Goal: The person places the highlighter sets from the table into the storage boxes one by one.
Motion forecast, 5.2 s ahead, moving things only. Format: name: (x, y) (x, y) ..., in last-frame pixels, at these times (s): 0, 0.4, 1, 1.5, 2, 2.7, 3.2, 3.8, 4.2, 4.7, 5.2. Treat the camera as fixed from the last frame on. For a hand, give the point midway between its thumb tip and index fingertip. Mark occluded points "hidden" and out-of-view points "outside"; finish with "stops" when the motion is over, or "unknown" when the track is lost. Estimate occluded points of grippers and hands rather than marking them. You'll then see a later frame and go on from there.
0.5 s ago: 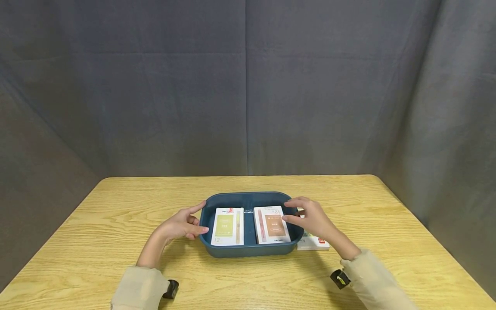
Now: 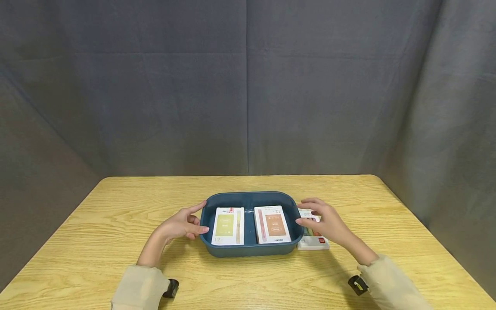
white box of multicolored highlighters: (311, 231) (311, 231) (311, 231) (311, 231) (311, 229) (311, 227) (311, 224) (310, 223) (310, 223) (315, 216) (322, 207)
right hand: (296, 210) (306, 213) (314, 215) (318, 221) (315, 225) (315, 223) (317, 219) (315, 217) (317, 216) (324, 210) (332, 201)

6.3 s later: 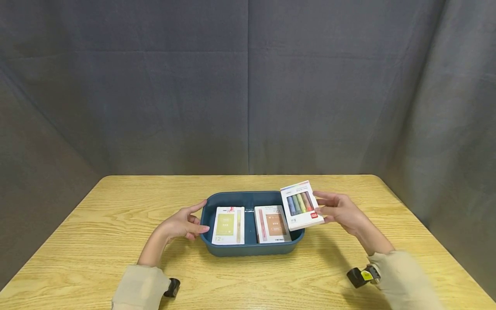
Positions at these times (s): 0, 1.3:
white box of multicolored highlighters: (301, 205) (282, 216)
right hand: (312, 199) (290, 208)

